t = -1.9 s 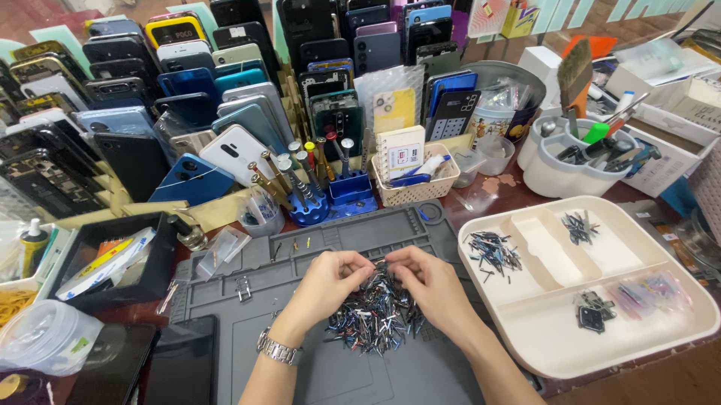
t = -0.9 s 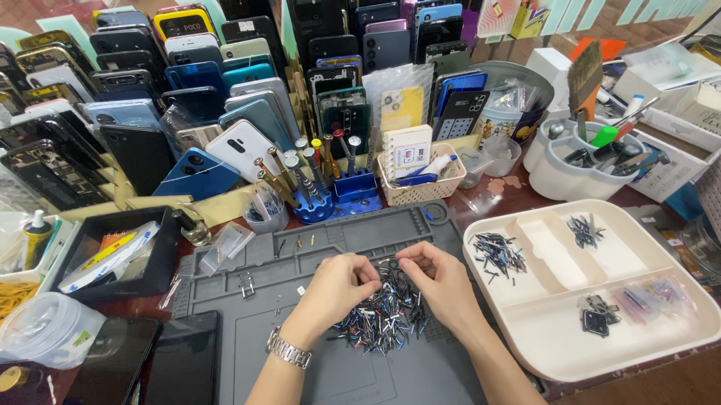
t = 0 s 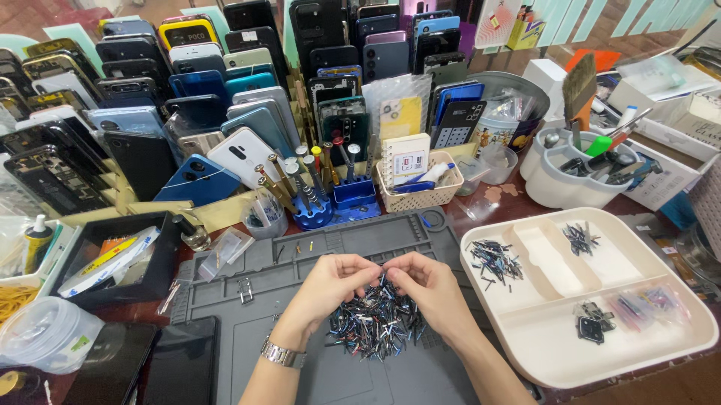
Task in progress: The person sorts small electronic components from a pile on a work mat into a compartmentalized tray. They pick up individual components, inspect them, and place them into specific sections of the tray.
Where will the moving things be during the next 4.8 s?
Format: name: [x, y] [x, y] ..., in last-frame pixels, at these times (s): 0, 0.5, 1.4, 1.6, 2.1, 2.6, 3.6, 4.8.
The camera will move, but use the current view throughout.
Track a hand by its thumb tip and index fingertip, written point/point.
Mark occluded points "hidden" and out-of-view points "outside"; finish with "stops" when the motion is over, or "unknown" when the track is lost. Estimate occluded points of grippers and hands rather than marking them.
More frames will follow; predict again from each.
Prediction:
small phone side button: [383, 269] [502, 244] hidden hidden hidden hidden hidden hidden
left hand: [375, 270]/[379, 276] [496, 253]/[498, 251] [568, 215]/[566, 212] [557, 215]/[552, 213] [380, 270]/[377, 266] [371, 289]/[366, 284] [361, 270]/[367, 277] [365, 270]/[369, 262]
right hand: [391, 272]/[384, 269] [511, 247]/[508, 244] [607, 231]/[609, 224] [584, 227]/[590, 212] [405, 292]/[403, 276] [394, 288]/[396, 281] [376, 267]/[375, 268] [380, 268]/[380, 267]

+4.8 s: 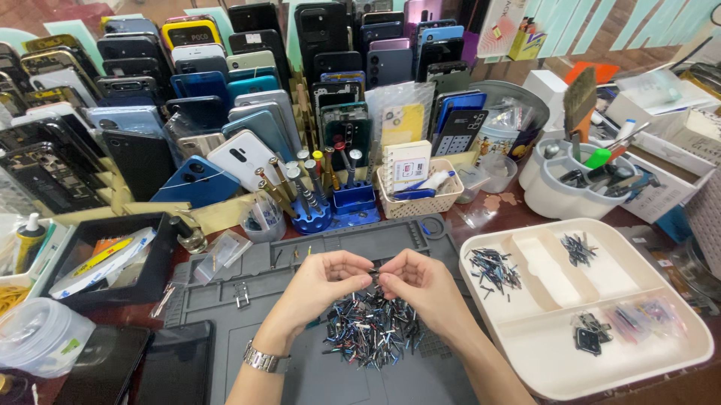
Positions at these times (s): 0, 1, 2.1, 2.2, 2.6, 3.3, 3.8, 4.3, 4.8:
small phone side button: [375, 271] [503, 262] hidden hidden hidden hidden hidden hidden hidden
left hand: [367, 278]/[371, 270] [493, 262]/[488, 259] [353, 310]/[350, 301] [353, 309]/[350, 302] [347, 281]/[348, 274] [376, 268]/[373, 264] [393, 303]/[392, 286] [376, 285]/[373, 282] [353, 303]/[352, 289]
right hand: [383, 277]/[383, 276] [518, 272]/[515, 261] [366, 310]/[369, 301] [366, 308]/[371, 301] [398, 290]/[397, 279] [389, 266]/[385, 264] [431, 267]/[421, 262] [416, 281]/[407, 282] [390, 296]/[384, 297]

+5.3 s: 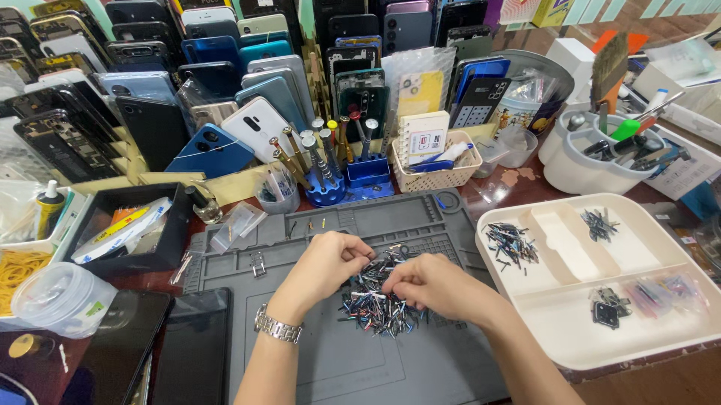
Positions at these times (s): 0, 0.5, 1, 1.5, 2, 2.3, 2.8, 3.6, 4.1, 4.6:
teal razor blade: [456, 278] [456, 278] [456, 278] [456, 278] [456, 278] [456, 278] [456, 278] [456, 278] [448, 268] [377, 256]
left hand: [365, 262]/[368, 255] [347, 271]/[345, 265] [345, 279]/[341, 275] [388, 254]/[384, 251] [596, 304]/[580, 293] [608, 320]/[599, 303] [638, 331]/[624, 318] [425, 243]/[419, 236] [440, 277]/[435, 271] [329, 295]/[320, 280]
right hand: [399, 288]/[389, 290] [388, 275]/[378, 269] [372, 278]/[368, 278] [393, 265]/[393, 264] [614, 281]/[612, 283] [657, 293]/[636, 283] [679, 302]/[679, 286] [458, 270]/[463, 263] [448, 280]/[459, 264] [384, 266]/[386, 249]

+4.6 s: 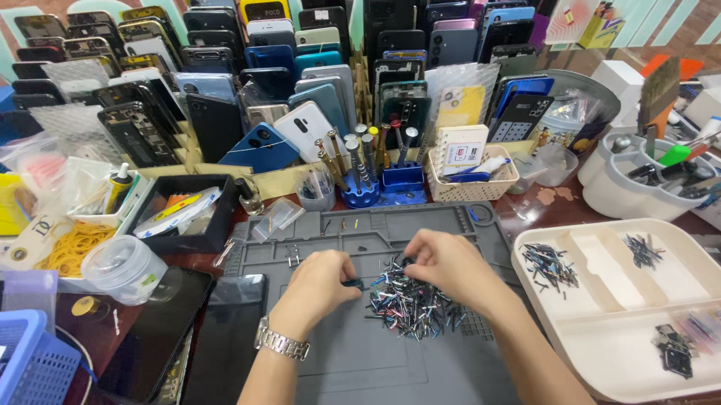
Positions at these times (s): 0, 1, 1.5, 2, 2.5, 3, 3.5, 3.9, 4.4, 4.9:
teal razor blade: [406, 262] [379, 239] [387, 217] hidden hidden hidden [383, 216] stops
teal razor blade: [353, 283] [379, 239] [387, 217] hidden hidden hidden [383, 216] stops
left hand: [356, 295]/[348, 280] [372, 244]/[369, 233] [342, 204]/[339, 197] [342, 212]/[339, 215] [339, 213]/[341, 216] [344, 219]/[346, 223] [394, 247]/[392, 244] [392, 272]/[392, 266] [390, 263]/[386, 261] [396, 265]/[392, 263]
right hand: [412, 273]/[415, 257] [379, 239]/[378, 228] [384, 221]/[393, 212] [368, 244]/[365, 238] [362, 234]/[364, 232] [368, 229]/[369, 223] [429, 261]/[427, 256] [415, 278]/[420, 272] [410, 287]/[410, 277] [425, 271]/[424, 261]

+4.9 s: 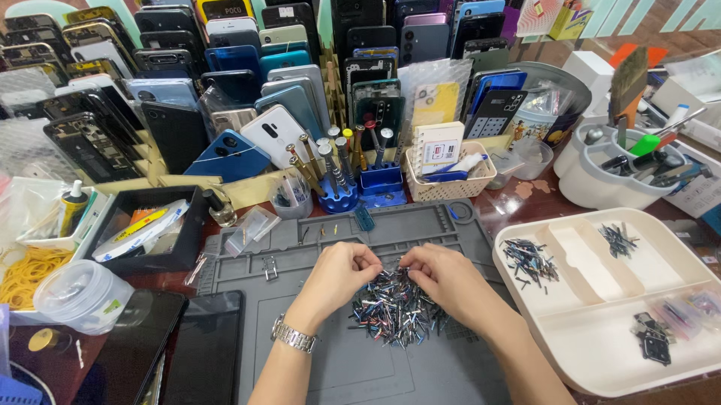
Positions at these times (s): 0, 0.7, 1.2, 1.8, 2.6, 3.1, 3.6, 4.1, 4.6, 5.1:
small phone side button: hidden [395, 279] [393, 267] [408, 250] [399, 262] [521, 263] hidden hidden hidden hidden
left hand: [379, 270]/[375, 269] [389, 279]/[389, 282] [390, 266]/[394, 272] [387, 279]/[382, 274] [393, 263]/[396, 268] [514, 269]/[508, 265] [451, 241]/[446, 241] [399, 265]/[400, 259] [403, 292]/[396, 276] [401, 272]/[404, 267]
right hand: [409, 275]/[407, 265] [398, 279]/[403, 283] [395, 269]/[400, 267] [415, 257]/[412, 250] [405, 259]/[401, 262] [530, 262]/[536, 263] [517, 255]/[523, 251] [411, 283]/[417, 265] [422, 293]/[424, 270] [428, 264]/[421, 259]

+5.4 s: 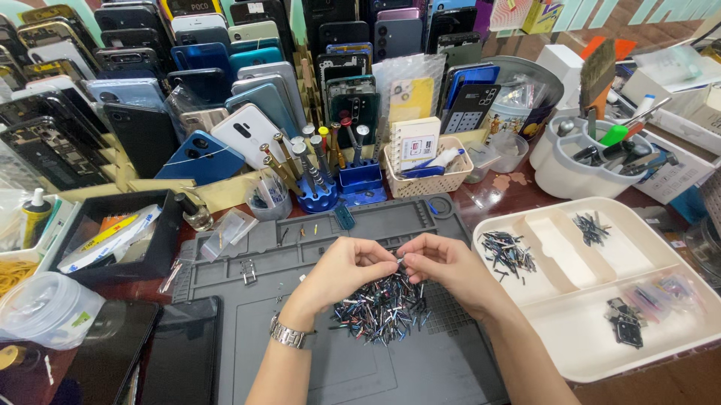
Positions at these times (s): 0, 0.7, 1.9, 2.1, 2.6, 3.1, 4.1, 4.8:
left hand: [393, 268]/[394, 269] [405, 259]/[406, 264] [391, 243]/[386, 244] [380, 263]/[376, 259] [371, 270]/[370, 267] [375, 259]/[374, 257] [388, 275]/[374, 272] [382, 247]/[376, 243]
right hand: [408, 258]/[400, 257] [414, 254]/[406, 251] [498, 244]/[487, 234] [411, 279]/[407, 265] [405, 265]/[409, 260] [415, 255]/[414, 250] [408, 239]/[404, 236] [399, 252]/[389, 246]

